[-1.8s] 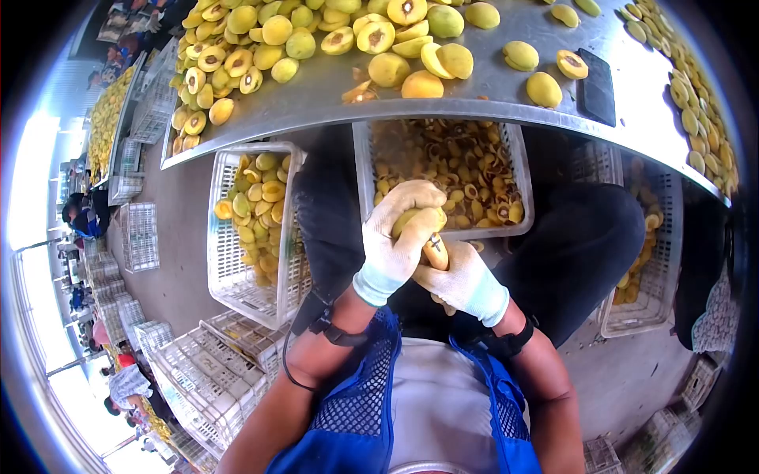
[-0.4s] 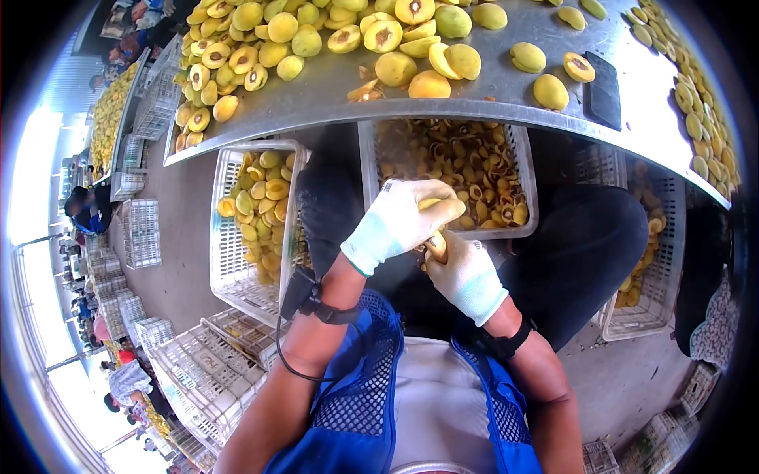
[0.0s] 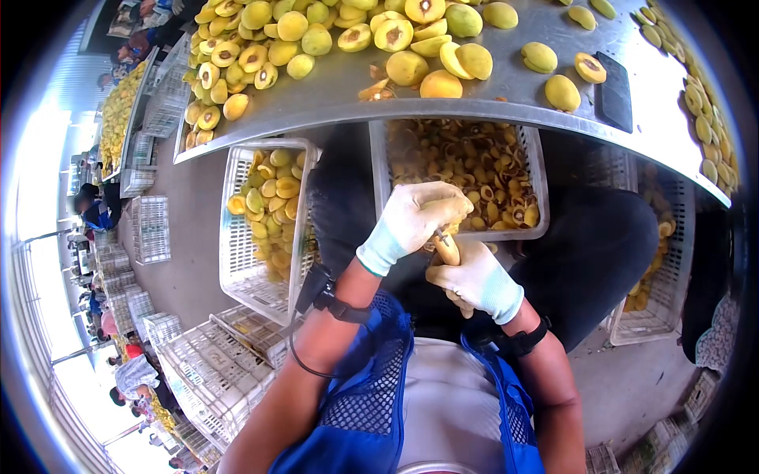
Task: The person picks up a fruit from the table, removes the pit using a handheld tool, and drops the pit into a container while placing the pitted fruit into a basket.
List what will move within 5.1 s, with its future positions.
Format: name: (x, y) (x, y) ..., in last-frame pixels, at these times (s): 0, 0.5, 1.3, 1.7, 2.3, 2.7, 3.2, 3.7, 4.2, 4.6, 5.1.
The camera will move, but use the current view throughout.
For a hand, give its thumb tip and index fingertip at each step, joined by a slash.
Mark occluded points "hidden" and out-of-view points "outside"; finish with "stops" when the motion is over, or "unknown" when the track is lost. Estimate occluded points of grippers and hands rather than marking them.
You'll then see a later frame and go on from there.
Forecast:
wooden-handled pitting tool: (447, 249) (443, 250) (434, 257) (445, 241) (441, 232) (441, 228) (459, 217) (454, 238) (451, 245) stops
yellow peach half: (407, 68) (407, 68) (407, 68) (407, 68) (406, 64) (400, 59) (427, 178) (434, 198) (434, 207) (438, 214) (449, 221)
left hand: (459, 205)/(464, 210) (443, 198)/(456, 202) (419, 202)/(446, 204) (274, 183)/(254, 167) (407, 77)/(387, 58) (397, 66)/(388, 40) (423, 202)/(427, 137) (456, 221)/(439, 166) (446, 225)/(442, 183) (432, 198)/(448, 197) (445, 199)/(459, 202)
right hand: (435, 273)/(441, 278) (424, 279)/(437, 288) (416, 291)/(422, 296) (419, 273)/(425, 279) (420, 258)/(417, 256) (421, 251)/(420, 250) (437, 232)/(445, 233) (433, 248)/(440, 254) (430, 257)/(437, 263) (434, 261)/(437, 263) (428, 282)/(436, 283)

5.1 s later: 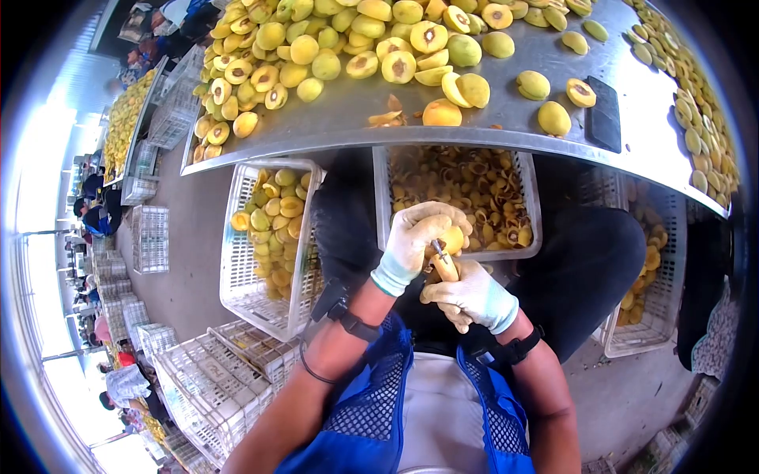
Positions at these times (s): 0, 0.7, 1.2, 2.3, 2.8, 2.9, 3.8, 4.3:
wooden-handled pitting tool: (445, 265) (439, 259) (445, 249) (437, 255) (437, 252) (437, 251) (443, 246) (445, 245)
yellow peach half: (447, 239) (443, 235) (388, 204) hidden hidden hidden hidden hidden
left hand: (444, 219)/(456, 222) (450, 220)/(452, 230) (403, 204)/(394, 201) (430, 244)/(437, 242) (425, 236)/(428, 229) (425, 232)/(430, 226) (420, 149)/(415, 130) (459, 115)/(434, 100)
right hand: (428, 296)/(435, 297) (435, 268)/(445, 270) (447, 259)/(456, 260) (443, 267)/(452, 258) (443, 260)/(452, 258) (442, 258)/(453, 258) stops

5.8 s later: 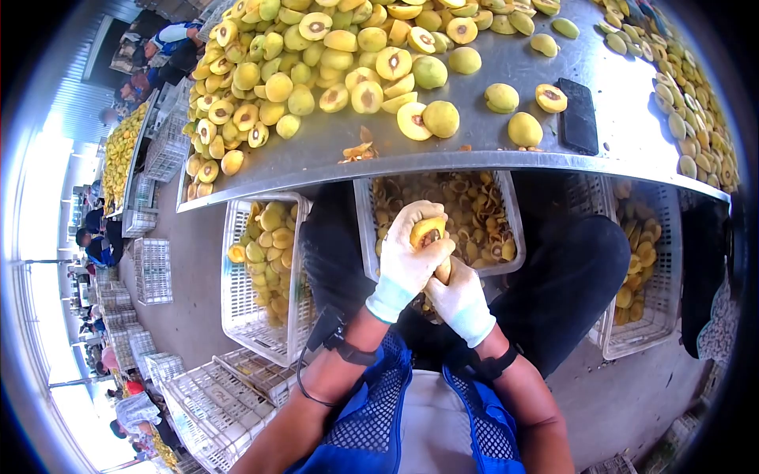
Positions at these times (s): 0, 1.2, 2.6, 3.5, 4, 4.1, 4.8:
wooden-handled pitting tool: (442, 268) (438, 264) (421, 281) stops
orange-yellow peach half: (428, 232) (417, 236) (412, 259) (421, 261) (421, 271) (421, 271) (317, 236)
left hand: (439, 241)/(434, 211) (399, 220)/(415, 200) (402, 234)/(420, 235) (420, 242)/(430, 244) (425, 249)/(435, 260) (427, 249)/(436, 261) (294, 215)/(321, 215)
right hand: (425, 277)/(430, 271) (420, 273)/(428, 272) (418, 293)/(426, 291) (414, 305)/(417, 309) (405, 317)/(417, 320) (404, 318)/(413, 320) (400, 317)/(404, 322)

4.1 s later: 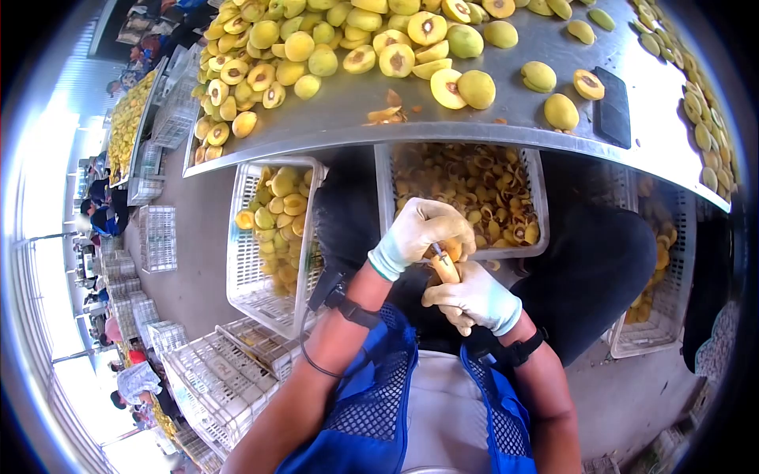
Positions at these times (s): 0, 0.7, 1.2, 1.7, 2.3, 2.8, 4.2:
wooden-handled pitting tool: (445, 267) (449, 264) (449, 245) (457, 236) (465, 227) (470, 231) (443, 258)
orange-yellow peach half: (451, 248) (340, 202) hidden hidden hidden hidden hidden
yellow peach half: (397, 60) (397, 60) (397, 60) (391, 44) (430, 157) (454, 193) (449, 231)
left hand: (460, 224)/(467, 239) (315, 178)/(345, 179) (337, 130)/(329, 109) (400, 70)/(396, 44) (435, 160)/(424, 135) (451, 203)/(444, 170) (433, 186)/(457, 208)
right hand: (429, 298)/(437, 301) (426, 297)/(429, 303) (426, 269)/(424, 268) (436, 255)/(435, 257) (443, 239)/(448, 236) (446, 243)/(448, 247) (425, 290)/(426, 293)

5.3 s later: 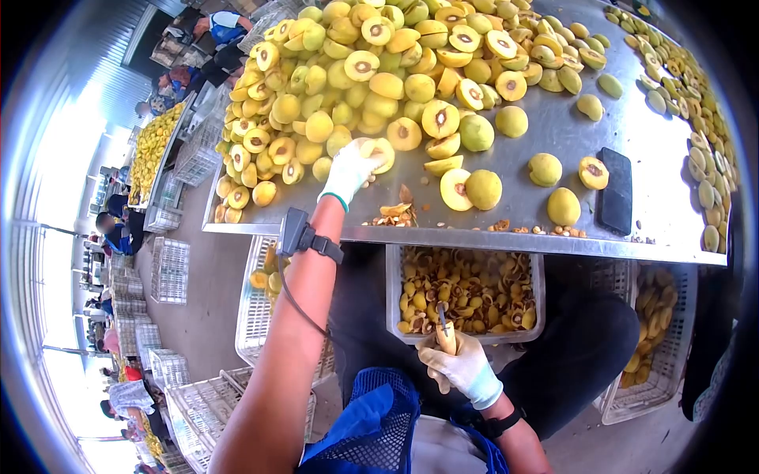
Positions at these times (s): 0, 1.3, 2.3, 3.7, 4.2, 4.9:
wooden-handled pitting tool: (446, 335) (444, 344) (435, 360) (466, 330) (470, 327) (457, 347)
yellow peach half: (378, 155) (429, 317) (440, 335) hidden hidden hidden
yellow peach half: (457, 190) (457, 190) (457, 190) (454, 210) (461, 293) (448, 313)
left hand: (384, 158)/(374, 148) (425, 334)/(435, 297) (441, 311)/(456, 320) (455, 218)/(446, 182) (454, 303)/(446, 276) (469, 327)/(463, 296)
right hand: (423, 353)/(427, 354) (428, 364)/(432, 367) (420, 386)/(428, 389) (444, 341)/(444, 337) (449, 337)/(451, 336) (431, 362)/(434, 369)

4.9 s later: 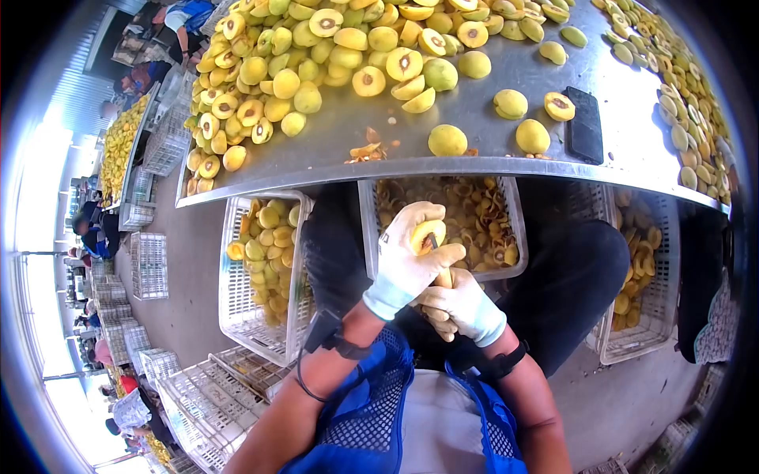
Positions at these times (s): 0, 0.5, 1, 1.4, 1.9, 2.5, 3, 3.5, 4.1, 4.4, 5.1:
wooden-handled pitting tool: (442, 274) (432, 277) (442, 276) (431, 271) (448, 257) (462, 245) (438, 261) (434, 270) (427, 281) (424, 285) (433, 269)
yellow peach half: (428, 237) (433, 251) (350, 231) hidden hidden hidden hidden hidden hidden hidden hidden
yellow peach half: (420, 101) (420, 101) (420, 101) (420, 101) (425, 108) (427, 244) (421, 233) (420, 240) (421, 258) (423, 263) hidden
left hand: (452, 249)/(441, 216) (430, 223)/(442, 231) (347, 213)/(359, 212) (364, 154)/(358, 137) (421, 125)/(419, 101) (418, 249)/(421, 214) (416, 243)/(412, 213) (413, 251)/(418, 219) (423, 221)/(435, 243) (431, 226)/(439, 252) (303, 193)/(299, 178)
right hand: (417, 292)/(421, 300) (414, 305)/(419, 313) (419, 308)/(413, 314) (409, 293)/(406, 297) (425, 273)/(420, 279) (437, 258)/(436, 256) (425, 271)/(430, 275) (414, 290)/(421, 299) (408, 310)/(415, 316) (410, 316)/(420, 324) (410, 290)/(412, 295)

